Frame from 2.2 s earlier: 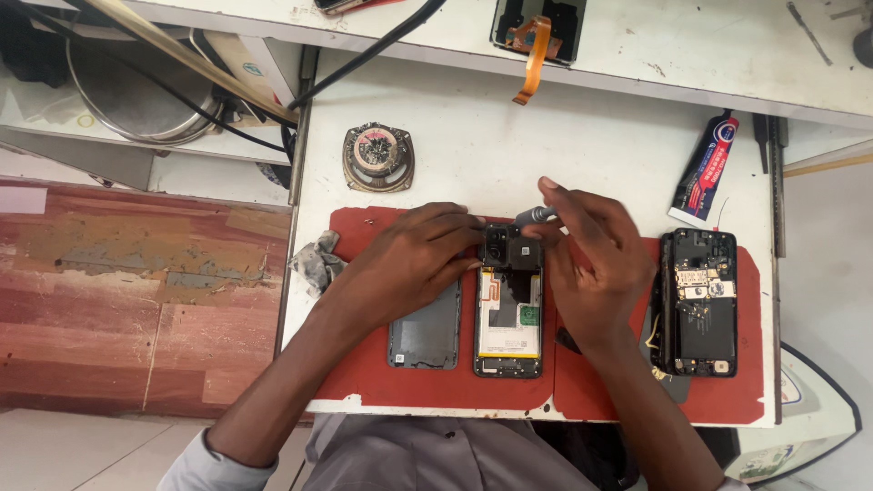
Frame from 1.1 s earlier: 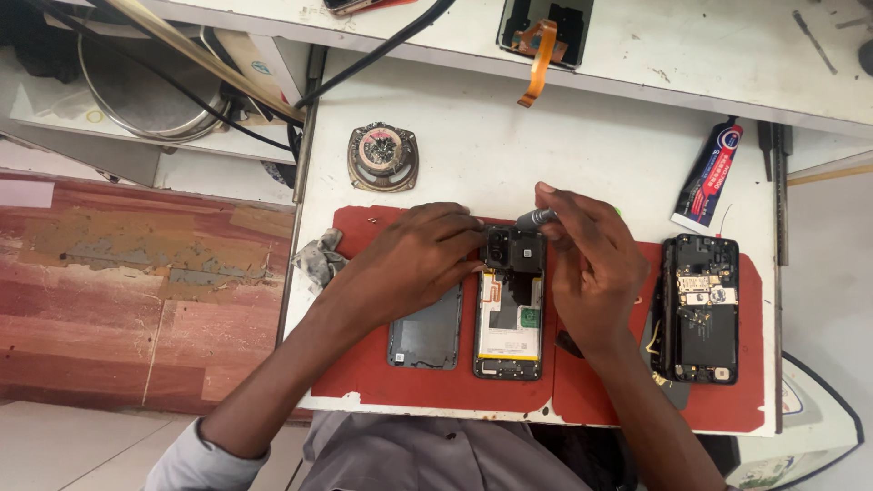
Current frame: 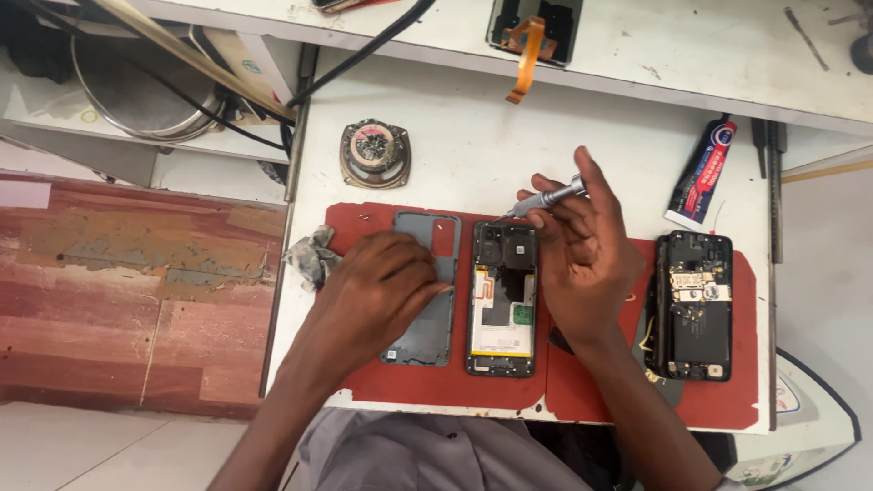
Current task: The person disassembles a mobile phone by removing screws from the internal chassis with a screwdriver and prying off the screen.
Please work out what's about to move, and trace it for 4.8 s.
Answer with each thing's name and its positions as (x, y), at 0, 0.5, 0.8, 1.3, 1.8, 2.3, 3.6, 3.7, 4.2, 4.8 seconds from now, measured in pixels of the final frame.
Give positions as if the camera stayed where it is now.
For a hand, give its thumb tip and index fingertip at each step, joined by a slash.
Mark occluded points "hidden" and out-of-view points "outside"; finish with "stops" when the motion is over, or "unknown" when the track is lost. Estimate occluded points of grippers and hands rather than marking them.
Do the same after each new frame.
silver precision screwdriver: (543, 199) (511, 211) (503, 202) (509, 215) (503, 219) (505, 219) (512, 214) stops
left hand: (443, 291)/(429, 273) (437, 306)/(424, 293) (466, 277)/(457, 249) (473, 279)/(469, 236) (476, 275)/(468, 230) (471, 273)/(474, 223) (469, 268)/(475, 225) stops
right hand: (537, 212)/(585, 153) (507, 221)/(522, 177) (491, 215)/(498, 179) (523, 216)/(510, 189) (512, 228)/(496, 203) (526, 217)/(503, 192) (548, 214)/(517, 178) (540, 215)/(515, 177) (546, 211)/(516, 176) (552, 213)/(520, 174)

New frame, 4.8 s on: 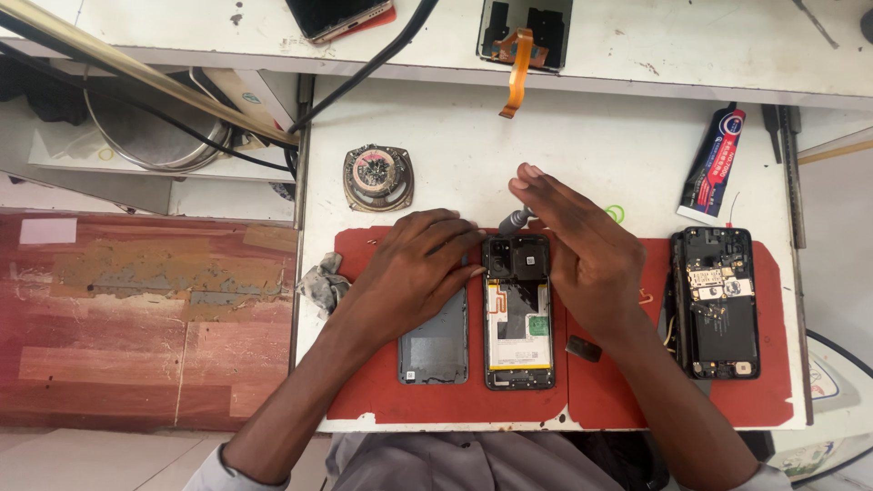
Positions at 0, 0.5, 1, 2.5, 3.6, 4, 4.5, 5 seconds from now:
silver precision screwdriver: (516, 220) (516, 222) (529, 206) (526, 209) (510, 227) (500, 241) (518, 224) (507, 231)
left hand: (478, 271)/(477, 235) (480, 268)/(475, 245) (481, 271)/(477, 249) (480, 269)/(478, 245) (445, 313)/(433, 299) (451, 310)/(437, 298) (477, 304)/(479, 271) (479, 302)/(477, 270)
right hand: (557, 214)/(520, 179) (525, 228)/(540, 167) (534, 213)/(542, 152) (539, 218)/(539, 160) (533, 231)/(512, 184) (522, 242)/(501, 221) (532, 233)/(521, 187) (524, 236)/(507, 201)

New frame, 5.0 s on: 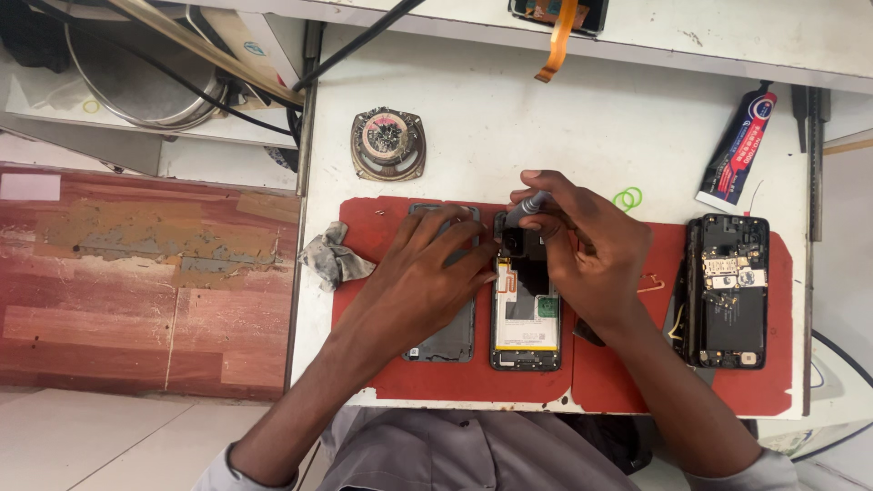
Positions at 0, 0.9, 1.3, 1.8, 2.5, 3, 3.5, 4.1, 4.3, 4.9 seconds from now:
silver precision screwdriver: (528, 206) (517, 224) (522, 219) (528, 214) (518, 226) (519, 225) (525, 210) (551, 223) (557, 225) (544, 232)
left hand: (491, 279)/(491, 246) (490, 280)/(493, 243) (490, 278)/(490, 246) (487, 276)/(492, 246) (485, 273)/(490, 243) (485, 275)/(491, 246) (490, 274)/(486, 248) (483, 272)/(472, 261) (464, 291)/(447, 278) (458, 299)/(449, 284)
right hand: (545, 212)/(532, 172) (540, 218)/(522, 196) (551, 209)/(528, 190) (573, 199)/(539, 172) (544, 205)/(524, 194) (535, 214)/(523, 199) (538, 222)/(535, 167) (542, 238)/(585, 161) (546, 240)/(594, 169) (533, 241)/(569, 186)

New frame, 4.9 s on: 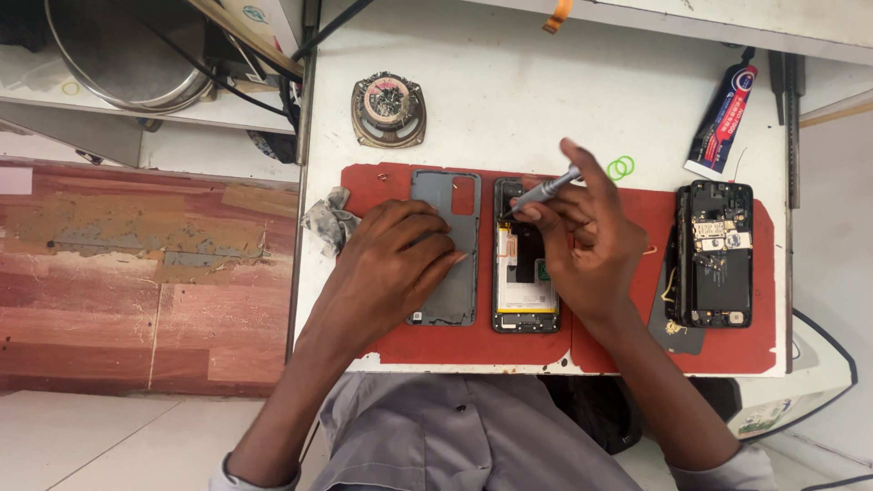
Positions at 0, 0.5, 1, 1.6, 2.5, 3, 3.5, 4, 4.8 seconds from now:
silver precision screwdriver: (543, 191) (520, 207) (530, 210) (533, 204) (526, 213) (530, 209) (552, 192) (640, 238) (603, 303)
left hand: (457, 262)/(448, 248) (472, 251)/(470, 224) (478, 249)/(473, 222) (476, 243)/(471, 220) (496, 240)/(492, 214) (497, 240)/(490, 214) (497, 237)/(490, 218) (462, 246)/(462, 229) (552, 346)/(557, 298)
right hand: (532, 202)/(568, 142) (502, 220)/(510, 200) (545, 213)/(537, 188) (560, 202)/(538, 190) (562, 208)/(535, 184) (562, 206)/(546, 169) (550, 204)/(599, 137) (621, 241)/(692, 184) (603, 305)/(642, 263)

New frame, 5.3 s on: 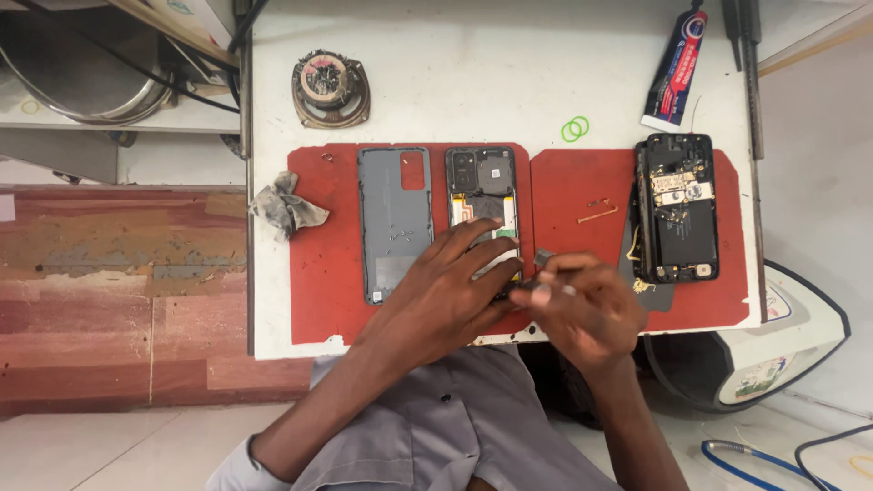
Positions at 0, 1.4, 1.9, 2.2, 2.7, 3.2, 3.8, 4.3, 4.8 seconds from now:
silver precision screwdriver: (548, 286) (556, 283) (558, 283) (556, 280) (556, 285) (572, 275) (570, 269) (549, 294) (534, 291)
left hand: (508, 305)/(515, 268) (516, 307)/(513, 284) (515, 305)/(509, 286) (515, 304)/(510, 278) (514, 308)/(509, 279) (519, 301)/(518, 282) (413, 235)/(408, 221) (452, 253)/(440, 236) (522, 305)/(533, 276)
right hand: (516, 299)/(531, 292) (593, 273)/(581, 253) (573, 278)/(578, 256) (577, 276)/(582, 252) (580, 279)/(579, 259) (572, 285)/(617, 238) (566, 278)/(601, 225) (525, 306)/(555, 278) (567, 304)/(546, 297)

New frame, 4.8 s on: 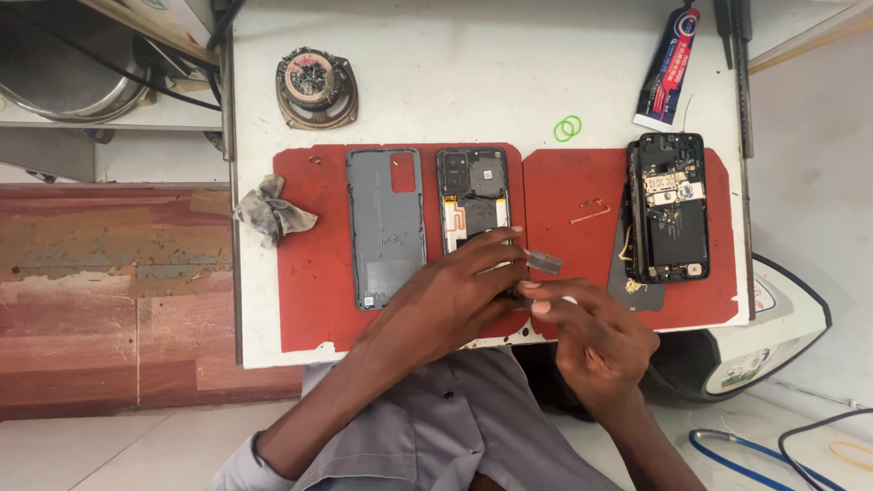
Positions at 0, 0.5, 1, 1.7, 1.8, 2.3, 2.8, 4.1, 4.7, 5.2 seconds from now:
silver precision screwdriver: (524, 293) (540, 301) (543, 296) (540, 302) (538, 303) (563, 284) (559, 280) (555, 281) (570, 268) (566, 266)
left hand: (512, 307)/(522, 278) (514, 324)/(515, 280) (514, 319)/(513, 277) (515, 317)/(512, 278) (514, 316)/(513, 278) (508, 317)/(510, 282) (509, 316)/(507, 290) (506, 315)/(499, 289) (496, 298)/(513, 267) (471, 317)/(494, 272)
right hand: (556, 305)/(535, 299) (569, 291)/(556, 285) (572, 287)/(565, 274) (573, 287)/(562, 283) (561, 294)/(560, 289) (564, 292)/(603, 247) (559, 286)/(595, 242) (559, 285)/(586, 245) (567, 273)/(609, 234) (563, 270)/(605, 229)

